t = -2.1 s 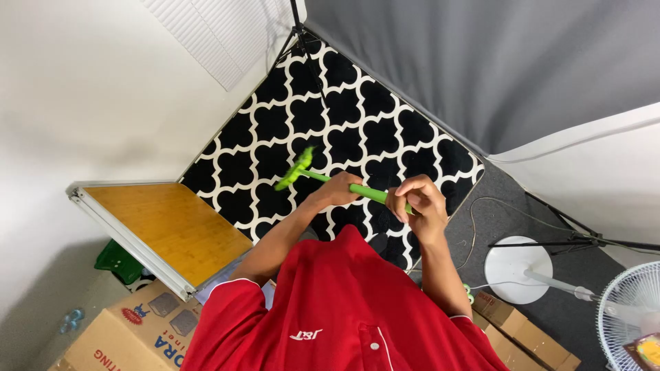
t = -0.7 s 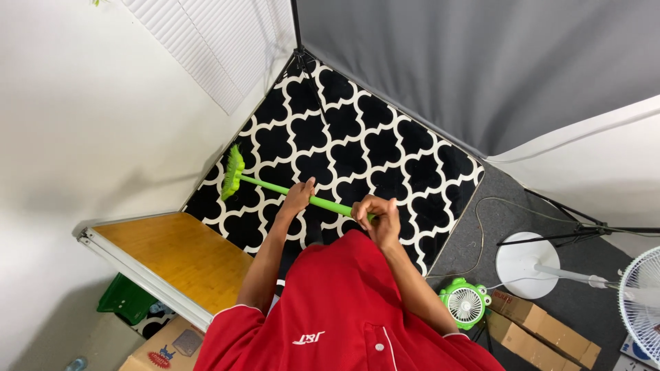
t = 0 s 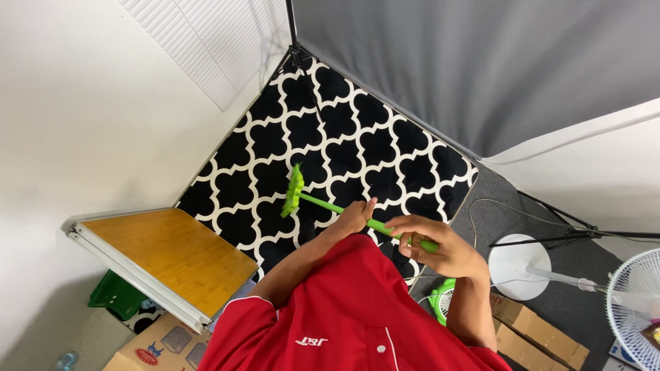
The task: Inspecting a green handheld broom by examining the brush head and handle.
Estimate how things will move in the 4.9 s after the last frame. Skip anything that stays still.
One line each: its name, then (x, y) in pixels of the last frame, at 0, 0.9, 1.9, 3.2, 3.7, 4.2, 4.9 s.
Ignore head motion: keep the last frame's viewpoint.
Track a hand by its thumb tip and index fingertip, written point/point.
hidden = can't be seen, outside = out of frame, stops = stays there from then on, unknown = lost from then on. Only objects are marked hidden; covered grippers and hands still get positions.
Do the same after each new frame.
green broom: (336, 209) (339, 199) (310, 196) (311, 187) (355, 198) (290, 193) (363, 195)
left hand: (375, 198)/(367, 217) (377, 187)/(365, 213) (351, 194)/(342, 211) (345, 203)/(342, 201) (395, 205)/(386, 210) (324, 197)/(317, 201) (399, 202)/(392, 205)
right hand: (404, 248)/(395, 232) (420, 216)/(404, 216) (363, 225)/(369, 235) (381, 206)/(375, 207) (488, 216)/(457, 225) (366, 172)/(340, 198) (452, 173)/(420, 204)

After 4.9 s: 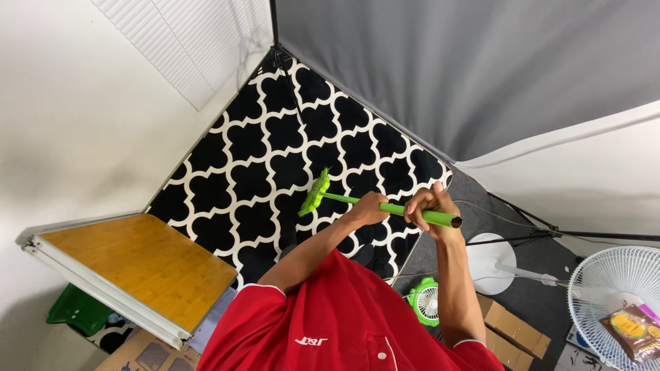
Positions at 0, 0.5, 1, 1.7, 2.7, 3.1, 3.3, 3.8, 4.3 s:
green broom: (353, 201) (295, 195) (332, 216) (301, 210) (356, 221) (298, 205) (294, 203) (360, 221) (303, 212)
left hand: (387, 208)/(379, 211) (332, 193)/(325, 198) (368, 222)/(362, 222) (341, 212)/(330, 217) (403, 241)/(390, 236) (337, 211)/(329, 213) (327, 204)/(319, 208) (402, 231)/(395, 232) (345, 222)/(336, 219)
right hand: (445, 181)/(413, 211) (391, 166)/(371, 194) (424, 194)/(407, 223) (426, 189)/(397, 231) (493, 210)/(457, 240) (430, 179)/(405, 207) (394, 183)/(374, 207) (490, 210)/(457, 237) (425, 204)/(404, 231)

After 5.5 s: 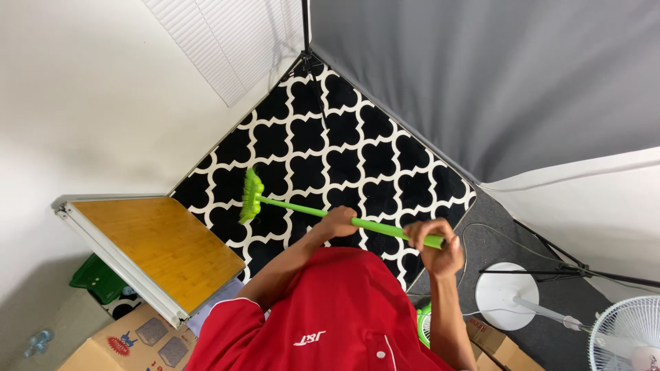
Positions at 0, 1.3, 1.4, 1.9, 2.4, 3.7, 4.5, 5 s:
green broom: (320, 213) (305, 195) (295, 193) (339, 211) (304, 198) (310, 208) (370, 223) (300, 195)
left hand: (355, 226)/(350, 227) (347, 205)/(341, 203) (333, 202)/(328, 202) (374, 222)/(369, 222) (337, 208)/(333, 210) (339, 220)/(337, 219) (411, 232)/(407, 231) (339, 206)/(335, 204)
right hand: (458, 238)/(424, 237) (387, 198)/(383, 193) (366, 208)/(360, 196) (410, 237)/(401, 232) (370, 220)/(367, 216) (370, 225)/(368, 221) (449, 242)/(448, 229) (380, 209)/(383, 225)

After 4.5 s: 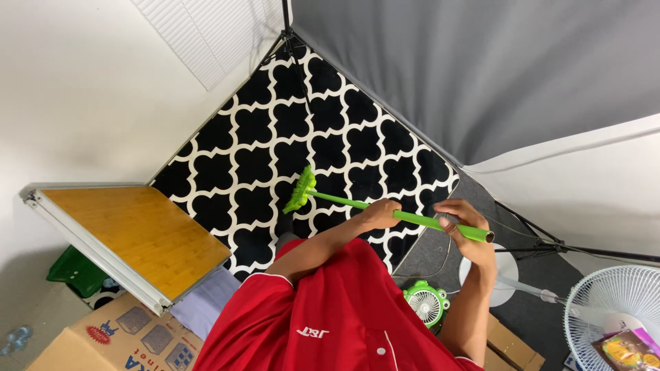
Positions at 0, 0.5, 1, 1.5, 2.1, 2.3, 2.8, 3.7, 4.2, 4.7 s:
green broom: (360, 205) (289, 178) (348, 195) (387, 216) (379, 230) (353, 235) (282, 200) (320, 207) (339, 217) (338, 212)
left hand: (401, 215)/(397, 214) (330, 190)/(325, 188) (387, 204)/(387, 196) (464, 250)/(471, 209) (376, 224)/(363, 234) (337, 213)/(332, 232) (294, 211)/(278, 220) (321, 196)/(316, 212) (354, 244)/(330, 241) (324, 201)/(320, 208)
right hand: (437, 220)/(436, 207) (369, 189)/(372, 205) (412, 196)/(412, 212) (407, 193)/(402, 198) (367, 226)/(371, 225) (343, 234)/(347, 233) (284, 203)/(289, 200) (307, 200)/(312, 198) (332, 223)/(336, 217) (329, 204)/(331, 203)

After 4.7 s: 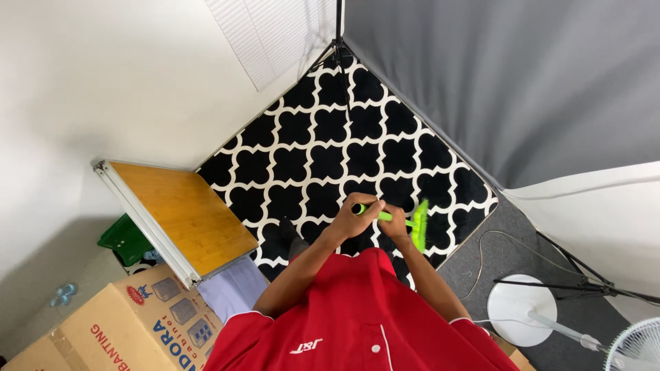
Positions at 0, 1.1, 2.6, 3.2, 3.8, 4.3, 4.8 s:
green broom: (388, 216) (395, 219) (364, 224) (406, 208) (343, 188) (379, 213) (372, 216)
left hand: (383, 202)/(377, 208) (400, 206)/(389, 211) (407, 244)/(385, 244) (402, 207)/(386, 216) (354, 188)/(352, 185) (387, 218)/(372, 221) (379, 200)/(373, 205)
right hand: (375, 208)/(376, 207) (382, 216)/(382, 212) (391, 211)/(360, 203) (394, 207)/(395, 204) (333, 189)/(338, 188) (375, 215)/(378, 213) (359, 210)/(363, 200)

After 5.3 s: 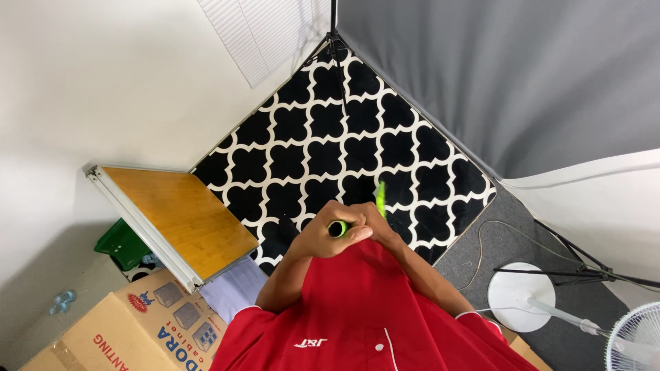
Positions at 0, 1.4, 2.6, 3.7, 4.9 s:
green broom: (356, 217) (375, 208) (372, 216) (369, 211) (389, 213)
left hand: (367, 230)/(345, 235) (365, 193)/(363, 196) (371, 204)/(370, 210) (361, 197)/(354, 210) (387, 216)/(375, 225)
right hand: (339, 226)/(349, 223) (366, 212)/(365, 210) (364, 215)/(363, 210) (383, 188)/(374, 204) (389, 188)/(388, 203)

